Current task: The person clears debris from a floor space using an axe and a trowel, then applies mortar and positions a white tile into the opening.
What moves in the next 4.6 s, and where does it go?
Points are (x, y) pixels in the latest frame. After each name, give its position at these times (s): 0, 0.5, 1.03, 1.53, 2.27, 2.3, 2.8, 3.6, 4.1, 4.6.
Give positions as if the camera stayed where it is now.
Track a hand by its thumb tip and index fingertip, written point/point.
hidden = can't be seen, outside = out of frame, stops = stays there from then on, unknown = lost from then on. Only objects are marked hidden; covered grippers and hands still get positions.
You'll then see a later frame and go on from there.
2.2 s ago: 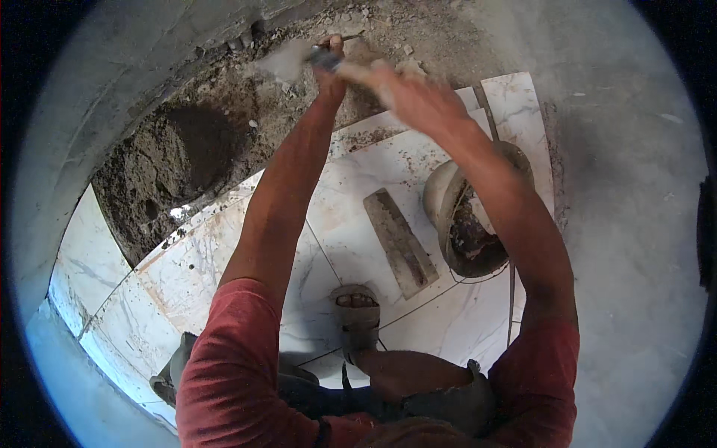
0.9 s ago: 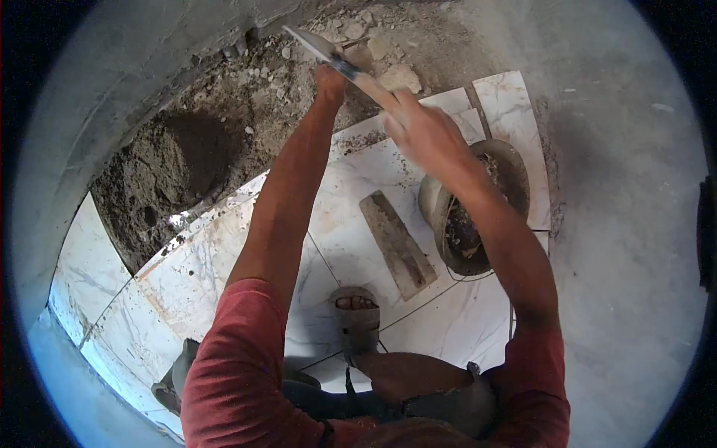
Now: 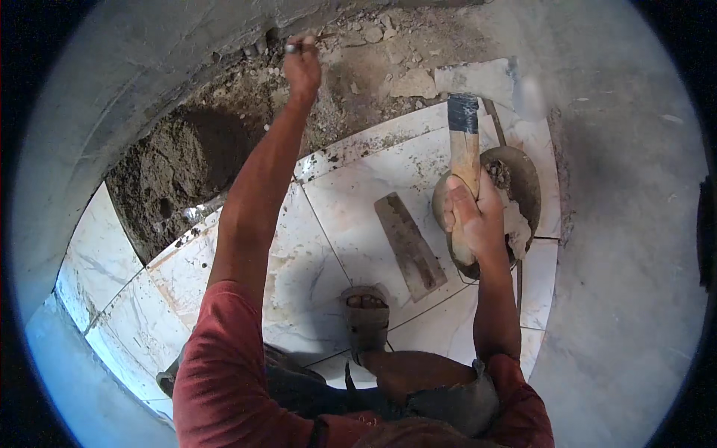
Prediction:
axe with wooden handle: (464, 134) (247, 102) (222, 116) (290, 66) (241, 110) (237, 115) (291, 68) (372, 79) (385, 162) (281, 279)
left hand: (316, 40)/(312, 38) (310, 41)/(304, 46) (304, 47)/(311, 44) (309, 42)/(317, 43) (323, 52)/(329, 48) (323, 52)/(329, 48) (338, 57)/(342, 50) (329, 226)/(334, 213) (336, 249)/(333, 237) (269, 331)/(267, 297)
right hand: (451, 179)/(452, 181) (315, 127)/(314, 86) (293, 100)/(276, 81) (317, 80)/(318, 69) (308, 91)/(295, 70) (303, 91)/(287, 71) (321, 84)/(320, 63) (381, 109)/(383, 104) (381, 209)/(387, 182) (293, 299)/(288, 276)

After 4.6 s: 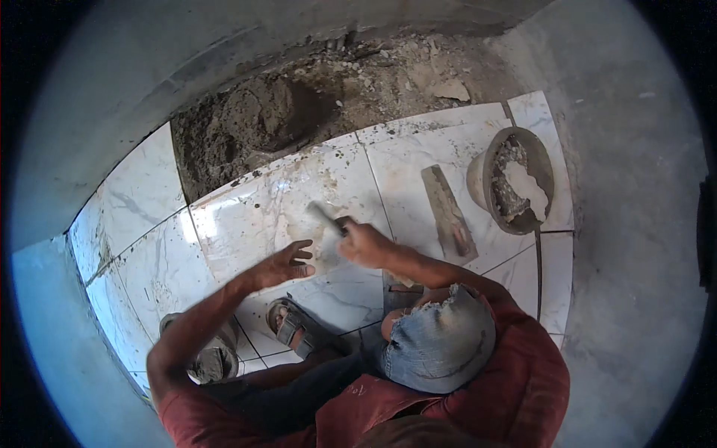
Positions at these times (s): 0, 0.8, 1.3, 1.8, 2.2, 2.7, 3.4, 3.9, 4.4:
axe with wooden handle: (333, 225) (328, 266) outside outside outside (93, 260) (101, 136) (126, 159) (139, 182)
left hand: (313, 269)/(313, 244) (331, 265)/(259, 174) outside outside outside (115, 409)/(122, 406) (115, 222)/(109, 198) (118, 220)/(111, 193) (118, 219)/(113, 190)
right hand: (340, 245)/(338, 225) (351, 187)/(338, 199) outside outside outside (87, 261)/(96, 245) (93, 132)/(99, 114) (119, 150)/(125, 131) (132, 170)/(140, 154)

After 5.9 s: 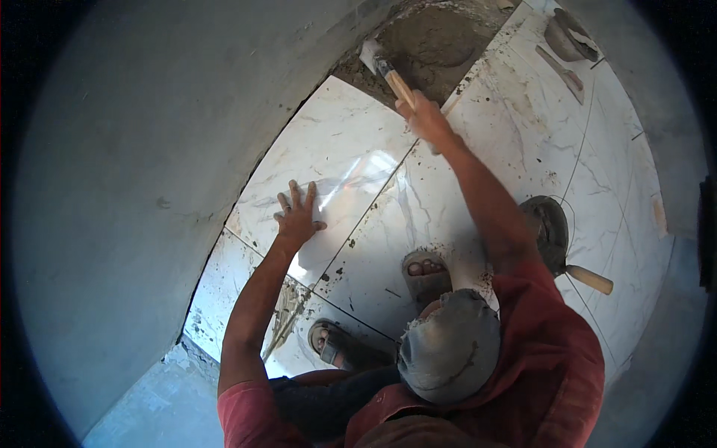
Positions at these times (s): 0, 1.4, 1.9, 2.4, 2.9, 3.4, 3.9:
axe with wooden handle: (391, 77) (376, 74) (384, 94) (418, 111) (406, 104) (425, 113) (432, 124)
right hand: (397, 102)/(410, 100) (381, 92)/(392, 95) (392, 112)/(402, 116) (436, 125)/(444, 118) (421, 127)/(429, 130) (439, 131)/(451, 136) (452, 140)/(462, 136)

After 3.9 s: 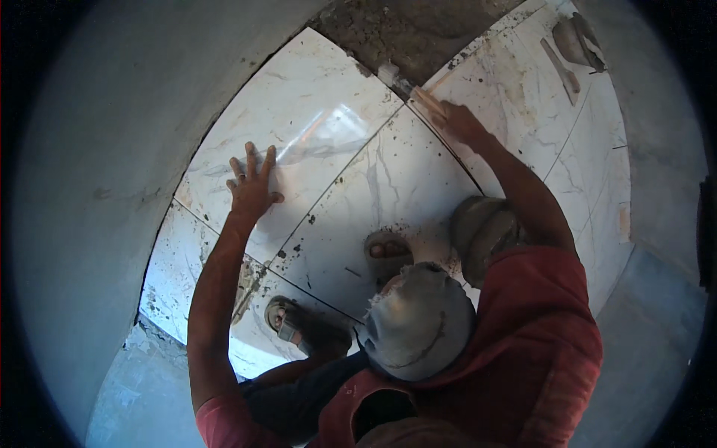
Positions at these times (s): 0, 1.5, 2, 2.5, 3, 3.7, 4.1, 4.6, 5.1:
axe with wooden handle: (414, 94) (393, 17) (399, 32) (411, 45) (311, 117) (211, 158) (211, 161) (241, 193) (261, 196)
left hand: (278, 198)/(273, 148) (239, 288)/(228, 273) (234, 297)/(228, 285) (235, 265)/(231, 252) (238, 226)/(207, 204) (244, 230)/(213, 204) (228, 226)/(210, 205) (240, 229)/(214, 201) (241, 228)/(212, 200)
right hand: (434, 115)/(445, 113) (386, 38)/(394, 36) (386, 48)/(390, 35) (399, 51)/(411, 34) (321, 97)/(304, 77) (205, 168)/(205, 156) (197, 168)/(201, 154) (226, 202)/(232, 185) (247, 204)/(250, 186)

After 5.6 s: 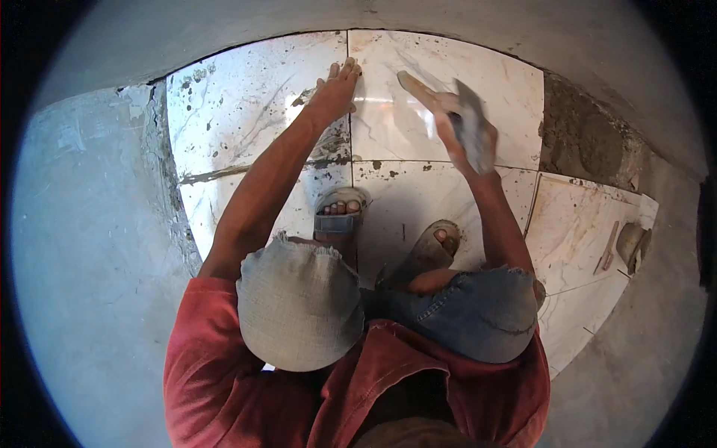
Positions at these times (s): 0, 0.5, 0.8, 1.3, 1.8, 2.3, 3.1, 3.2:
axe with wooden handle: (448, 112) (462, 123) (456, 137) (432, 146) (430, 140) (431, 109) (549, 130) (559, 136)
left hand: (351, 109)/(359, 67) (350, 104)/(358, 65) (351, 102)/(359, 64) (353, 105)/(351, 67) (352, 152)/(352, 118) (347, 156)/(352, 114) stops
right hand: (434, 107)/(441, 93) (446, 121)/(451, 105) (438, 136)/(447, 116) (420, 153)/(425, 129) (418, 150)/(423, 128) (427, 127)/(436, 106) (545, 120)/(549, 117) (552, 122)/(555, 121)

